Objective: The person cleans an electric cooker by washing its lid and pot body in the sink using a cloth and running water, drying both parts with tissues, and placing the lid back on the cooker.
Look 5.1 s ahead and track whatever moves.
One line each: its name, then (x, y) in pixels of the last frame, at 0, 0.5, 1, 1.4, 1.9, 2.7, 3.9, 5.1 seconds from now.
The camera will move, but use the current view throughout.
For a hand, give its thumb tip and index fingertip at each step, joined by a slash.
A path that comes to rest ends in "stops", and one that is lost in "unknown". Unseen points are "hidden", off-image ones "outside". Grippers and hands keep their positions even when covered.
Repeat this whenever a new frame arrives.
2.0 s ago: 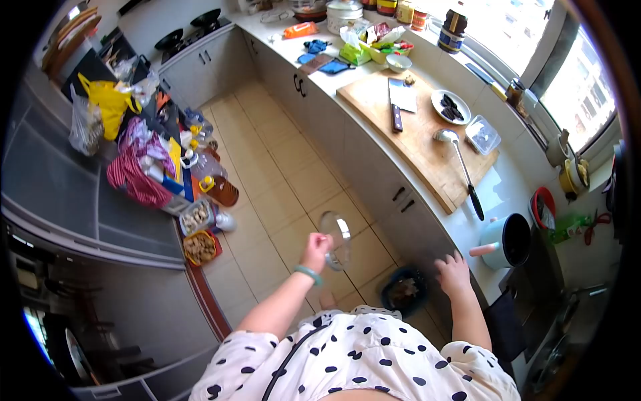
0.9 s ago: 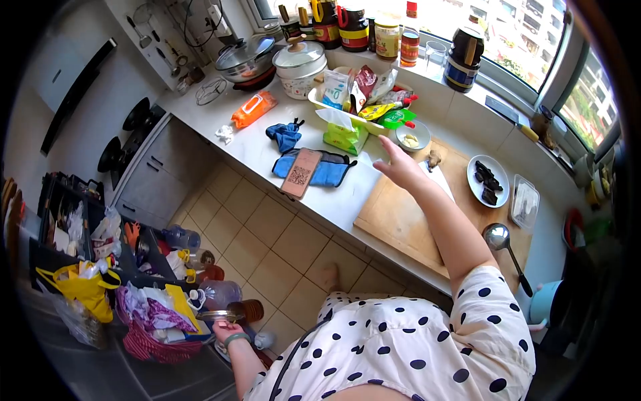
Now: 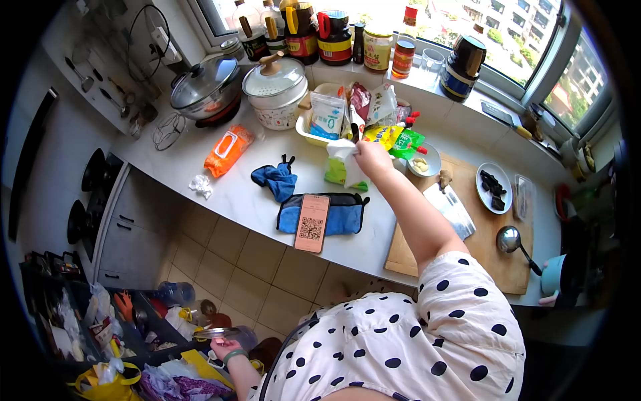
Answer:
glass lid with pink knob: (217, 333) (240, 314) (439, 304) (516, 329) (529, 315) (524, 324) (535, 370) (554, 336)
white tissue: (346, 160) (406, 201) (496, 325) (525, 368) (550, 334) (534, 344) (558, 366) (564, 344)
left hand: (209, 337)/(215, 337) (233, 316)/(235, 318) (436, 296)/(452, 291) (523, 316)/(525, 320) (532, 305)/(528, 315) (523, 326)/(528, 319) (526, 368)/(526, 365) (548, 336)/(547, 335)
right hand: (357, 156)/(360, 155) (427, 202)/(421, 194) (485, 302)/(492, 287) (509, 363)/(513, 357) (535, 327)/(540, 321) (515, 356)/(516, 352) (547, 368)/(549, 365) (553, 342)/(561, 334)

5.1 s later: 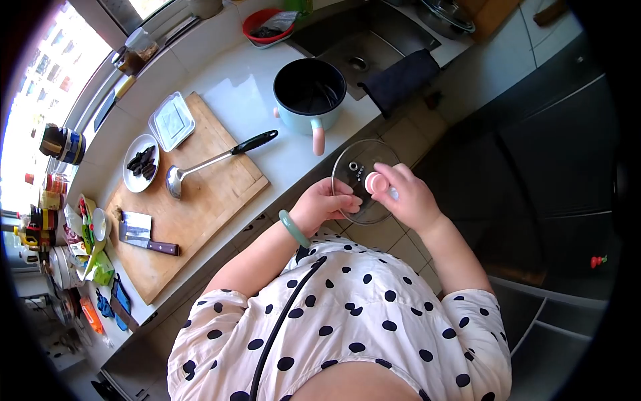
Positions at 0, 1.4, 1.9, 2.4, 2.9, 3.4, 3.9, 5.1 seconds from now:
glass lid with pink knob: (368, 182) (257, 172) (251, 182) (246, 159) (303, 80) (303, 83) (324, 102) (373, 124)
white tissue: (393, 191) (293, 85) (263, 106) (333, 88) (317, 77) (314, 73) (344, 114) (394, 121)
left hand: (349, 198)/(349, 195) (237, 189)/(236, 179) (232, 200)/(230, 190) (227, 180)/(224, 170) (283, 90)/(282, 86) (267, 122)/(259, 114) (295, 133)/(300, 116) (356, 148)/(352, 133)
right hand: (379, 193)/(385, 166) (294, 93)/(288, 76) (274, 108)/(265, 105) (341, 96)/(333, 92) (305, 77)/(305, 64) (305, 70)/(308, 69) (331, 90)/(316, 99) (403, 132)/(398, 132)

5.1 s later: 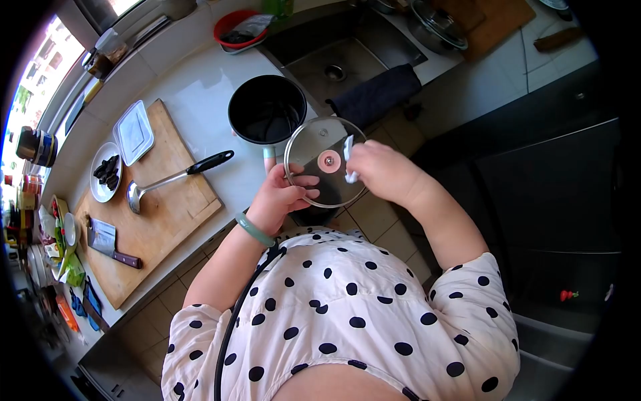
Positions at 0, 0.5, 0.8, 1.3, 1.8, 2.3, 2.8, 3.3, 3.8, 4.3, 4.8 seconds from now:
glass lid with pink knob: (327, 161) (337, 170) (327, 157) (338, 169) (355, 176) (275, 110) (255, 112) (252, 110) (255, 109) (232, 95) (217, 120)
white tissue: (350, 160) (326, 149) (322, 183) (348, 206) (375, 197) (343, 188) (310, 179) (278, 171) (283, 105) hidden hidden
left hand: (303, 189)/(302, 171) (311, 195)/(312, 175) (304, 189)/(303, 165) (310, 196)/(311, 175) (320, 202)/(323, 180) (274, 189)/(272, 174) (252, 194)/(252, 182) (276, 187)/(269, 173) (269, 179)/(266, 169) (236, 173)/(235, 164) (201, 166)/(214, 151)
right hand: (359, 173)/(353, 172) (335, 157)/(331, 151) (333, 194)/(327, 193) (351, 208)/(357, 210) (367, 161)/(345, 173) (279, 95)/(286, 89) (254, 99)/(260, 94) (272, 157)/(274, 146) (266, 108)/(269, 94) (240, 90)/(242, 83) (226, 119)/(226, 111)

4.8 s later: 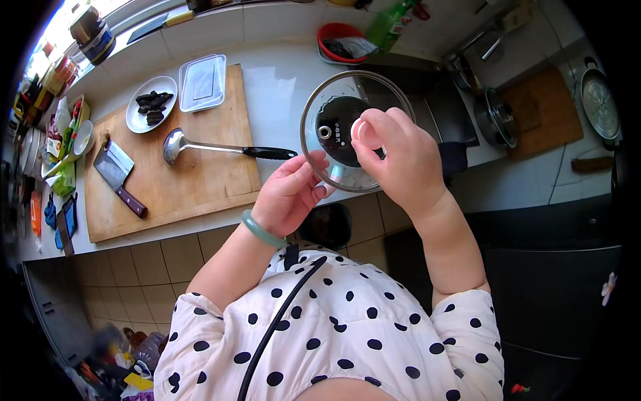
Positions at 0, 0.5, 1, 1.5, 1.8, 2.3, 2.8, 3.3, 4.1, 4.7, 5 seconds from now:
glass lid with pink knob: (358, 131) (347, 150) (350, 151) (413, 158) (406, 176) (395, 187) (409, 198) (423, 196) (418, 188) (414, 201) (419, 192)
white tissue: hidden hidden hidden (417, 191) (412, 202) (442, 200) (433, 209) (454, 191) (483, 204) (435, 169) (448, 182)
left hand: (304, 161)/(320, 153) (289, 159)/(307, 148) (293, 162)/(307, 167) (323, 177)/(327, 160) (352, 194)/(372, 182) (371, 211)/(378, 188) (386, 223)/(393, 200) (396, 223)/(408, 198) (396, 212)/(396, 185) (394, 224)/(396, 197) (400, 213)/(397, 185)
right hand: (365, 135)/(371, 129) (357, 160)/(359, 155) (359, 159)/(362, 154) (428, 149)/(401, 146) (420, 166)/(393, 164) (450, 204)/(454, 193) (435, 213)/(441, 206) (455, 191)/(461, 190) (491, 206)/(499, 198) (434, 172)/(442, 164) (446, 185)/(454, 179)

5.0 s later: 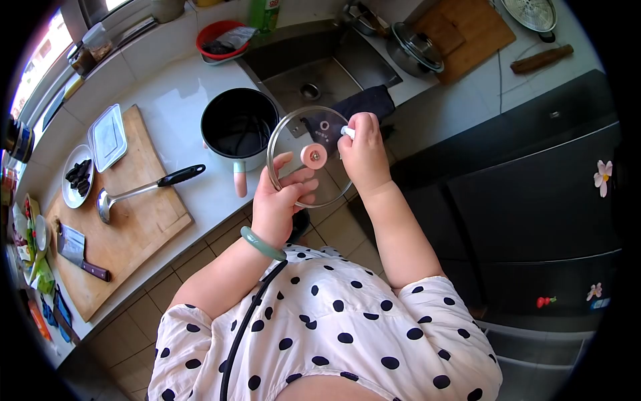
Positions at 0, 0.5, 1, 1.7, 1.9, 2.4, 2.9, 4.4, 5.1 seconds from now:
glass lid with pink knob: (312, 156) (319, 148) (317, 154) (319, 165) (324, 170) (317, 172) (327, 177) (337, 193) (301, 170)
white tissue: (348, 131) (409, 161) (387, 163) (360, 152) (363, 146) (375, 146) (361, 152) (355, 182) (353, 197)
left hand: (300, 186)/(290, 158) (299, 174)/(295, 147) (296, 182)/(290, 151) (301, 208)/(299, 165) (301, 212)/(304, 173) (300, 203)/(297, 165) (307, 210)/(314, 174) (304, 211)/(327, 195) (284, 197)/(289, 160)
right hand: (349, 136)/(353, 125) (409, 156)/(420, 147) (386, 154)/(391, 134) (354, 154)/(357, 145) (356, 147)/(358, 139) (375, 146)/(380, 129) (359, 153)/(365, 146) (351, 158)/(346, 147) (341, 172)/(335, 169)

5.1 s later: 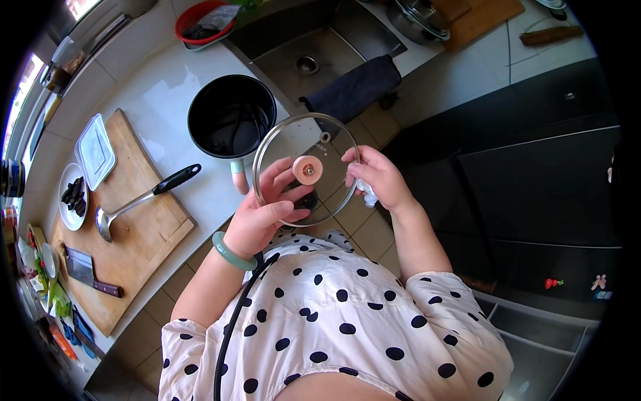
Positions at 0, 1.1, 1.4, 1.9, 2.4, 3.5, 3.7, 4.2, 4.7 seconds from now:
glass lid with pink knob: (306, 169) (332, 191) (326, 221) (287, 217) (315, 130) (334, 92) (334, 95) (311, 56) (327, 45)
white tissue: (367, 191) (376, 201) (346, 153) (285, 138) stops
grey dishcloth: (218, 18) (218, 18) (218, 18) (218, 18) (222, 15) outside outside outside (322, 57)
left hand: (291, 208)/(292, 159) (317, 178)/(334, 181) (309, 217)/(329, 213) (265, 214)/(287, 210) (294, 135)/(312, 121) (315, 95)/(330, 84) (314, 97)/(331, 87) (293, 53)/(310, 55) (312, 38)/(321, 43)
right hand: (352, 167)/(345, 162) (373, 183)/(367, 177) (352, 144)/(347, 132) (290, 111)/(282, 99) (244, 11)/(242, 6) outside outside outside (323, 48)/(317, 41)

